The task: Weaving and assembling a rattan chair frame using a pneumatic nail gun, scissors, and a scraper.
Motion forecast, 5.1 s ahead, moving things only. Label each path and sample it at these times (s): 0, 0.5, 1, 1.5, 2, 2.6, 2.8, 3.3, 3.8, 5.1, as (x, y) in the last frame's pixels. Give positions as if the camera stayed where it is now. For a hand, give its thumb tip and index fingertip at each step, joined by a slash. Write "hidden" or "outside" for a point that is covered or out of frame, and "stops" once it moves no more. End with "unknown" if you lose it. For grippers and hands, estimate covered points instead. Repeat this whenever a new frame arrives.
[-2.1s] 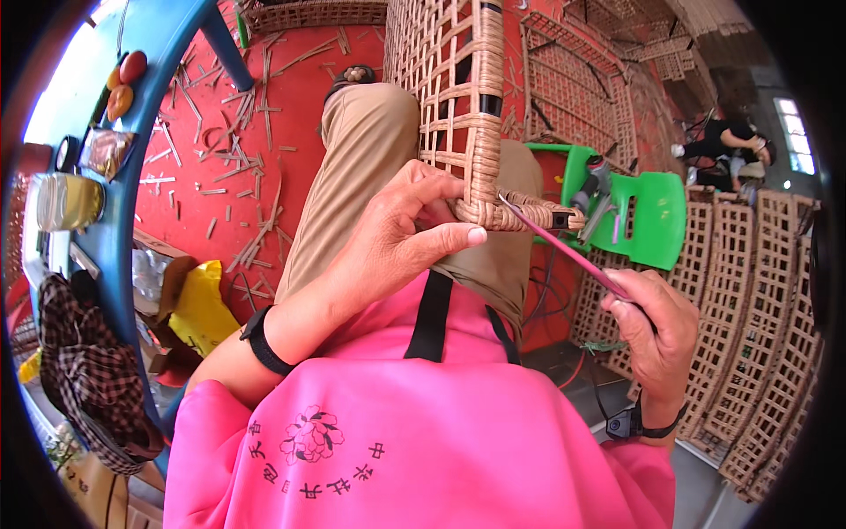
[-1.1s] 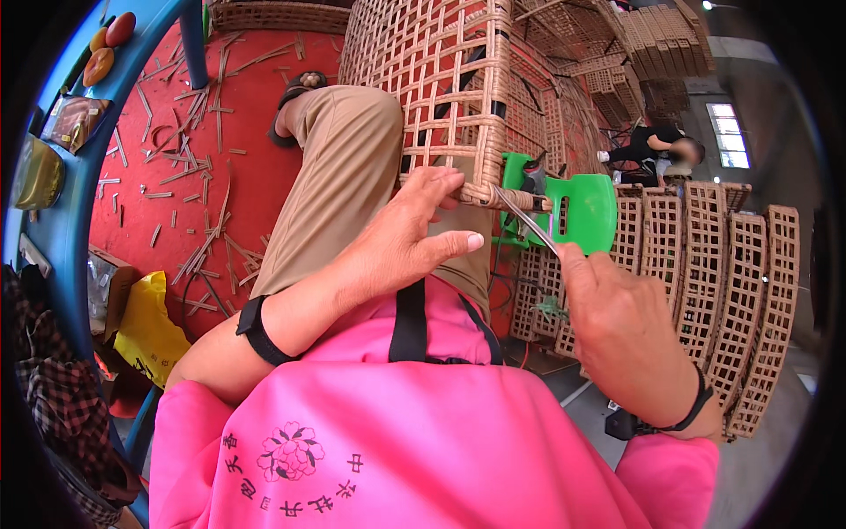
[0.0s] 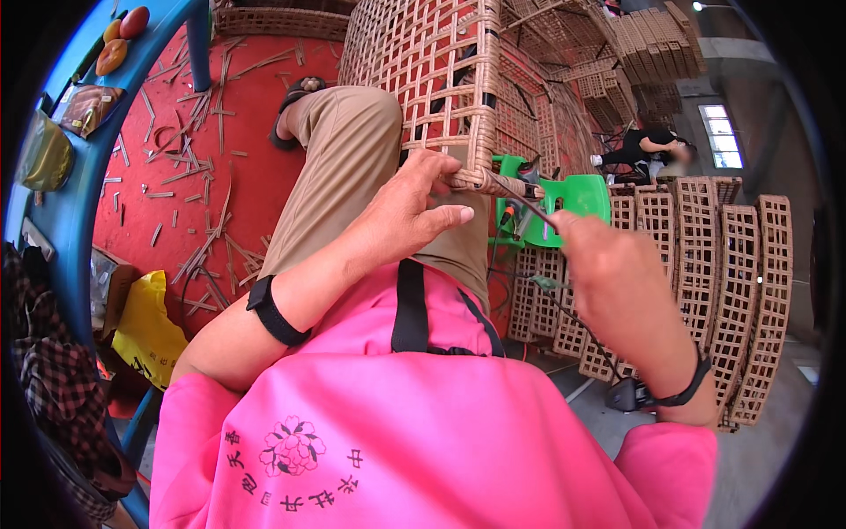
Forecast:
pointed metal scraper with green cord: (535, 209) (519, 219) (543, 190) (513, 218) (531, 209) (551, 186) (548, 188) (516, 214) (507, 215) (508, 212)
right hand: (576, 257)/(566, 235) (545, 272)/(543, 237) (591, 215)/(578, 203) (539, 272)/(540, 250) (576, 260)/(565, 235) (601, 210)/(579, 191) (594, 214)/(576, 198) (544, 266)/(542, 246) (522, 266)/(528, 240) (512, 257)/(521, 224)

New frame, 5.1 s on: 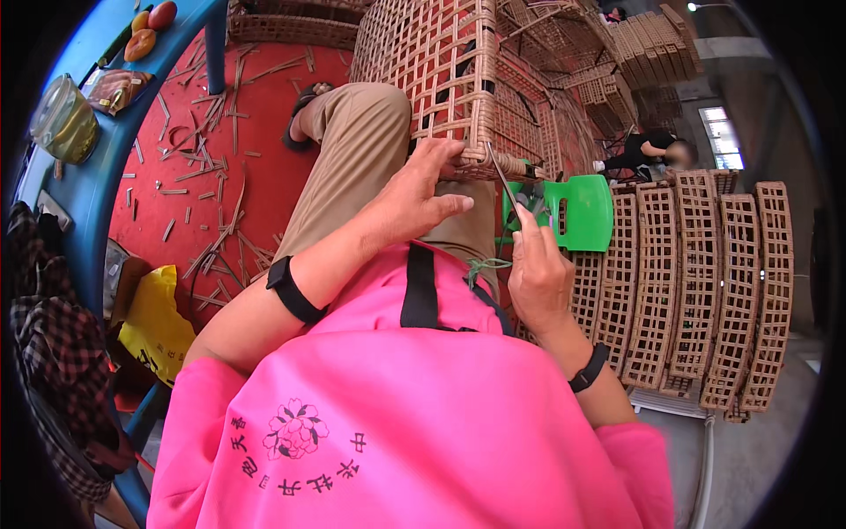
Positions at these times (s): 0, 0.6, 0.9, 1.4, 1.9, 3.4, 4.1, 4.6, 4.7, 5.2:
pointed metal scraper with green cord: (509, 190) (537, 194) (535, 202) (529, 194) (505, 195) (530, 187) (524, 178) (522, 190) (520, 186) (503, 197)
woven rattan chair frame: (442, 71) (452, 78) (461, 80) (468, 81) (469, 82) (463, 79) (463, 83) (466, 85) (466, 83) (461, 81)
left hand: (468, 203)/(467, 144) (472, 186)/(466, 149) (477, 179)/(470, 155) (479, 174)/(468, 162) (469, 172)/(465, 164) (472, 163)/(471, 164) stops
right hand: (515, 233)/(521, 200) (553, 231)/(553, 206) (555, 233)/(554, 206) (550, 220)/(551, 196) (514, 216)/(521, 208) (548, 205)/(531, 211) (540, 200)/(533, 195) (543, 211)/(542, 220) (538, 210)/(540, 222) (513, 221)/(501, 228)

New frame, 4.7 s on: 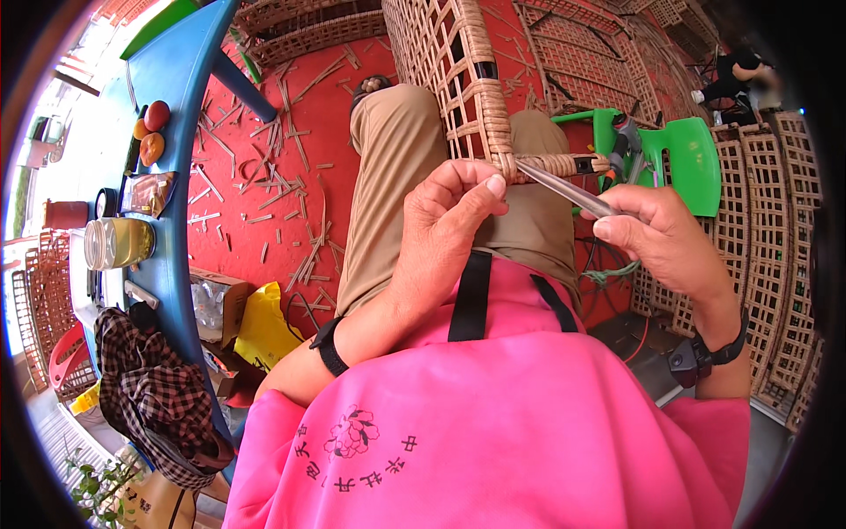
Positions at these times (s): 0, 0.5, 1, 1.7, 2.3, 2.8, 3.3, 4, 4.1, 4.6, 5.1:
pointed metal scraper with green cord: (574, 193) (551, 213) (543, 220) (553, 222) (551, 221) (534, 210) (575, 173) (568, 183) (573, 174) (603, 128) (579, 123)
left hand: (493, 182)/(501, 178) (489, 180)/(496, 177) (499, 188)/(503, 184) (502, 177)/(498, 178) (500, 181)/(497, 174) (497, 171)/(494, 179) (496, 177)/(492, 176) (501, 197)/(503, 200) (498, 199)/(501, 200) (491, 200)/(494, 203) (492, 195)/(497, 205)
right hand: (598, 228)/(605, 239) (563, 248)/(553, 252) (542, 260)/(546, 253) (563, 274)/(566, 246) (556, 271)/(557, 251) (538, 256)/(532, 239) (606, 219)/(574, 207) (574, 229)/(564, 211) (576, 226)/(567, 207) (594, 188)/(596, 156) (579, 164)/(583, 140)

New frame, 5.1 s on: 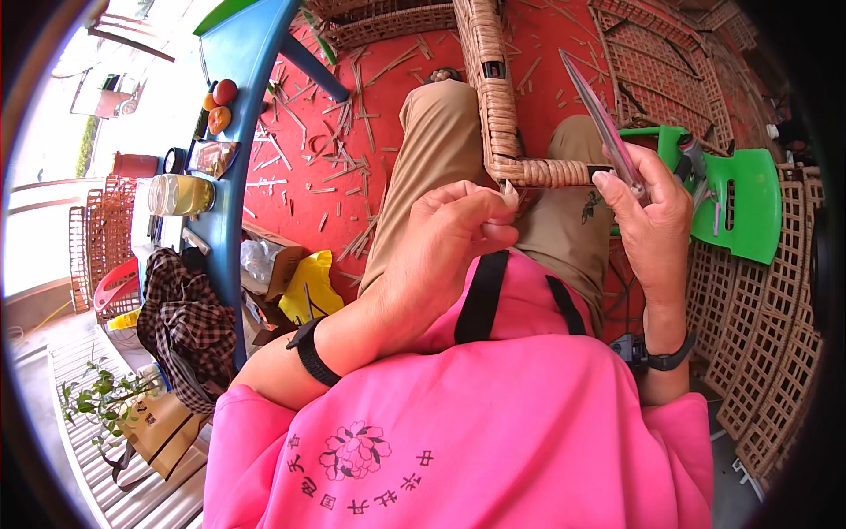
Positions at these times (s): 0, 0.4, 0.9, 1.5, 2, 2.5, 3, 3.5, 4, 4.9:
left hand: (501, 196)/(505, 206) (509, 195)/(509, 211) (506, 187)/(508, 201) (511, 194)/(508, 194) (508, 184)/(505, 191) (493, 168)/(484, 161) (489, 166)/(491, 156) (481, 162)/(488, 149) (498, 161)/(490, 147) (502, 166)/(497, 153)

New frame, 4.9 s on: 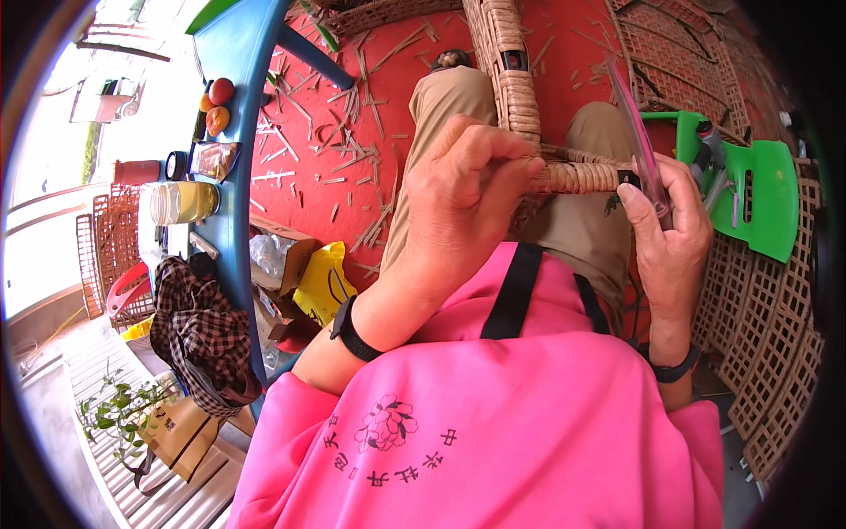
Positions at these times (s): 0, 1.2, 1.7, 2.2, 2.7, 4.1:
pointed metal scraper with green cord: (642, 145) (553, 117) (541, 119) (537, 130) (527, 132) (608, 214)
left hand: (523, 169)/(518, 156) (527, 178)/(530, 185) (521, 170)/(527, 185) (520, 175)/(519, 193) (527, 174)/(521, 177) (536, 193)/(532, 183)
right hand: (624, 186)/(648, 165) (563, 179)/(562, 127) (551, 181)/(557, 129) (552, 184)/(556, 141) (553, 183)/(551, 143) (625, 267)/(634, 214)

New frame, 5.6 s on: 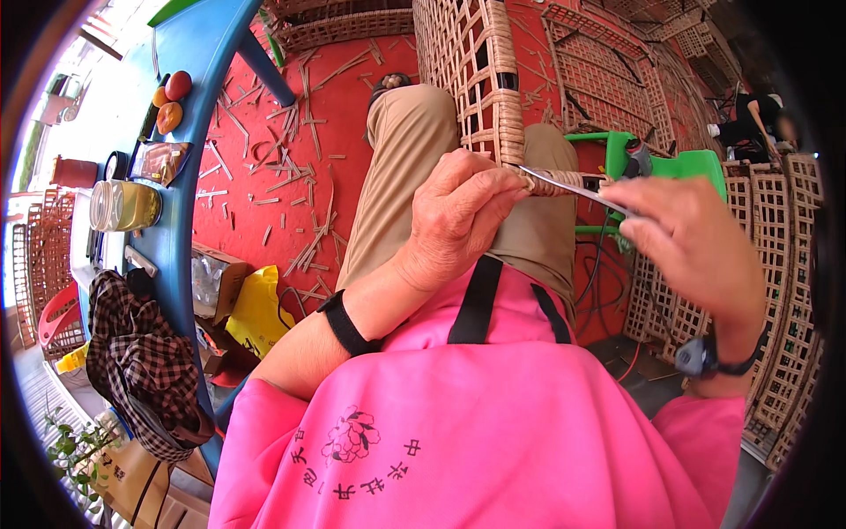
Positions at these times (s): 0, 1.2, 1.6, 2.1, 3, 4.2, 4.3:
pointed metal scraper with green cord: (584, 193) (574, 199) (576, 192) (579, 191) (580, 187) (564, 204) (562, 204)
woven rattan chair frame: (484, 82) (495, 82) (497, 83) (507, 87) (508, 90) (500, 87) (492, 84)
left hand: (511, 192)/(514, 178) (510, 167)/(507, 178) (498, 160)/(503, 169) (494, 162)/(491, 170) (508, 162)/(481, 168) (512, 203)/(477, 150) (503, 197)/(473, 142)
right hand: (629, 222)/(613, 196) (600, 229)/(584, 205) (607, 220)/(589, 209) (608, 221)/(586, 205) (610, 211)/(583, 196) (582, 238)/(575, 200) (582, 238)/(574, 200)

